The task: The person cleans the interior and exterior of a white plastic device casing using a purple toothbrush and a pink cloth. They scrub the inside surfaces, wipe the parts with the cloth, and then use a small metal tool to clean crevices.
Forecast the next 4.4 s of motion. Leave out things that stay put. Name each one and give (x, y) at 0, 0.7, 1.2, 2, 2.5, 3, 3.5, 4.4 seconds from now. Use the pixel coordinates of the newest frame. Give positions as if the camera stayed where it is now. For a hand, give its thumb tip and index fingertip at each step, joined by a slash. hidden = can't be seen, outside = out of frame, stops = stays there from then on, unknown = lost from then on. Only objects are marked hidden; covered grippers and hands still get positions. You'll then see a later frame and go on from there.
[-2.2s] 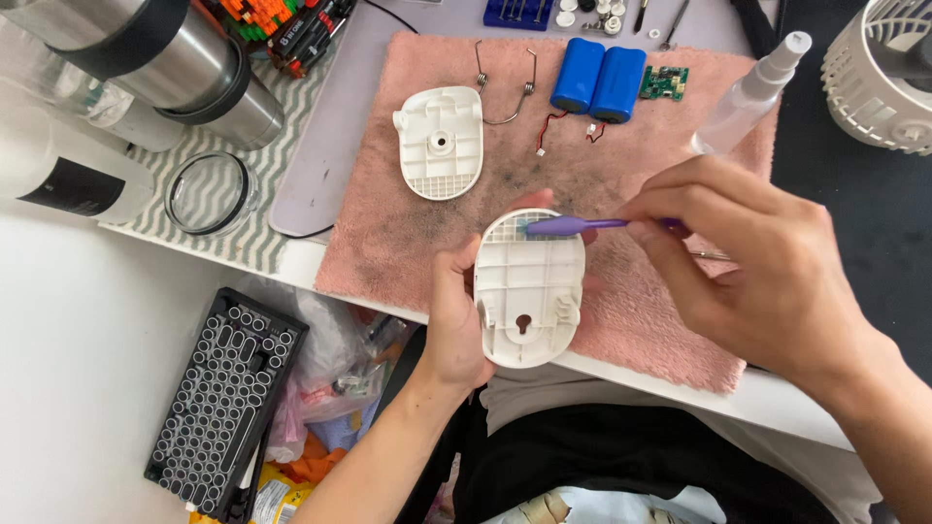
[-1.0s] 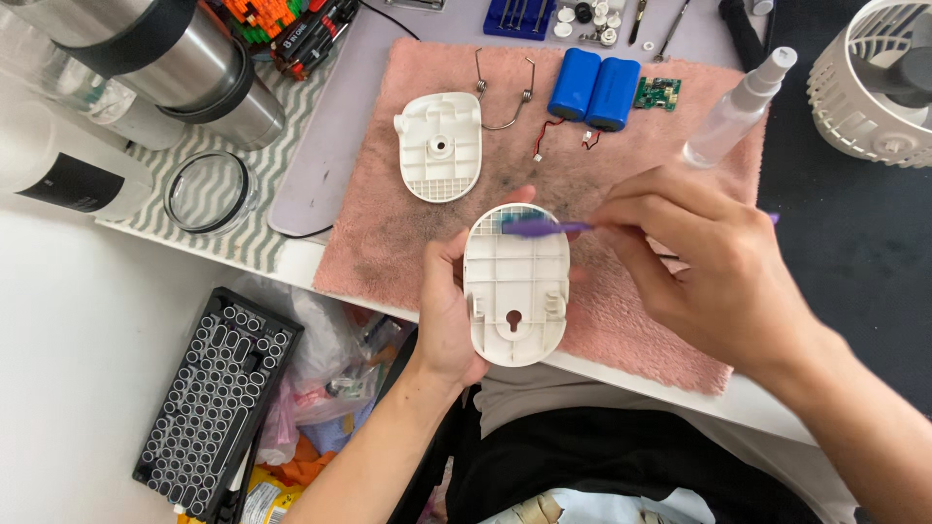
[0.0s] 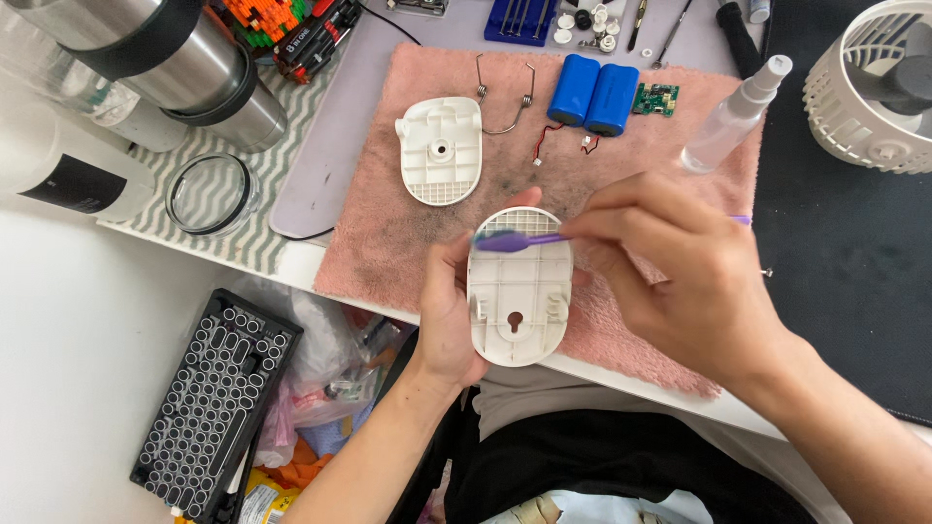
white oval plastic casing with keyhole slot: (520, 287) (499, 292) (497, 257) (542, 268) (539, 268) (541, 266) (540, 267) (537, 243)
purple toothbrush: (609, 230) (721, 216) (744, 216) stops
small thin metal tool: (675, 266) (675, 266) (700, 270) (592, 294) (568, 283) (560, 288) (538, 290) (629, 234)
left hand: (469, 231)/(538, 192) (451, 233)/(527, 194) (428, 219)/(527, 195) (561, 329)/(531, 212) (542, 324)/(535, 304) (536, 327)/(537, 315) (540, 323)/(536, 317) (558, 295)/(546, 268)
right hand: (585, 245)/(562, 240) (710, 213)/(697, 211) (717, 276)/(720, 262) (626, 316)/(601, 300) (613, 298)/(575, 301) (610, 301)/(567, 304) (609, 286)/(560, 303) (649, 274)/(627, 266)

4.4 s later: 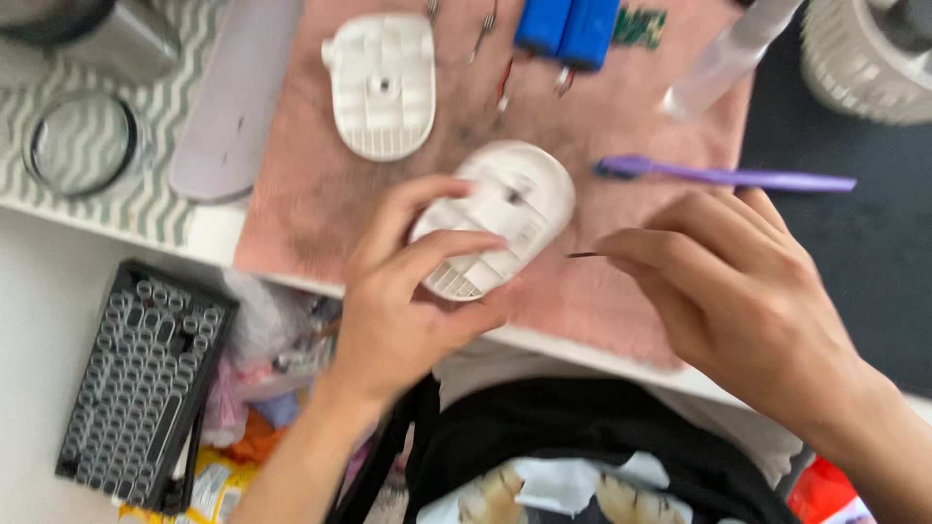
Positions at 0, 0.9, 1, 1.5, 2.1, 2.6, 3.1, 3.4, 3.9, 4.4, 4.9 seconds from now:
white oval plastic casing with keyhole slot: (492, 221) (513, 199) (513, 195) (513, 186) (514, 192) stops
small thin metal tool: (619, 256) (663, 221) (657, 215) (642, 200) (634, 210) (635, 213) (633, 206) (634, 208) (639, 210) (636, 206) (631, 207)
left hand: (516, 282)/(503, 252) (582, 276)/(497, 112) (600, 275)/(495, 117) (597, 255)/(497, 130) (592, 251)/(486, 134) (588, 250)/(486, 138) (584, 253)/(501, 144) (586, 256)/(504, 147) (591, 260)/(507, 145) stops
right hand: (620, 258)/(595, 248) (644, 237)/(626, 225) (631, 227)/(631, 218) (604, 198)/(608, 188) (598, 200)/(611, 210) (601, 204)/(611, 213) (593, 191)/(601, 202) stops

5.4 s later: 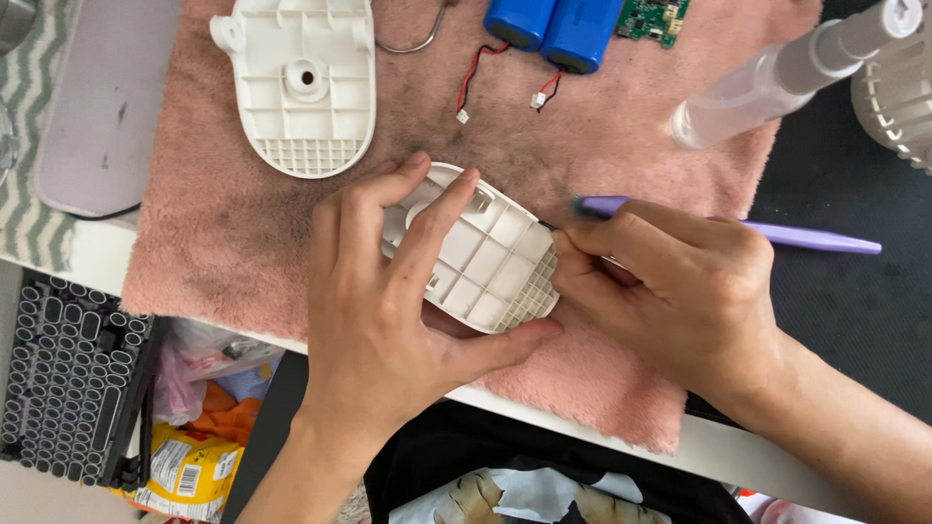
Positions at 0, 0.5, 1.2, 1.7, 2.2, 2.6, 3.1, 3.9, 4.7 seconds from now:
small thin metal tool: (615, 262) (611, 259) (603, 265) (601, 263) (597, 260) (593, 257) (597, 254) stops
right hand: (573, 229)/(582, 247) (568, 224)/(582, 247) (566, 227)/(575, 244) (565, 223)/(577, 246) (558, 221)/(576, 253) (560, 217)/(576, 248) stops

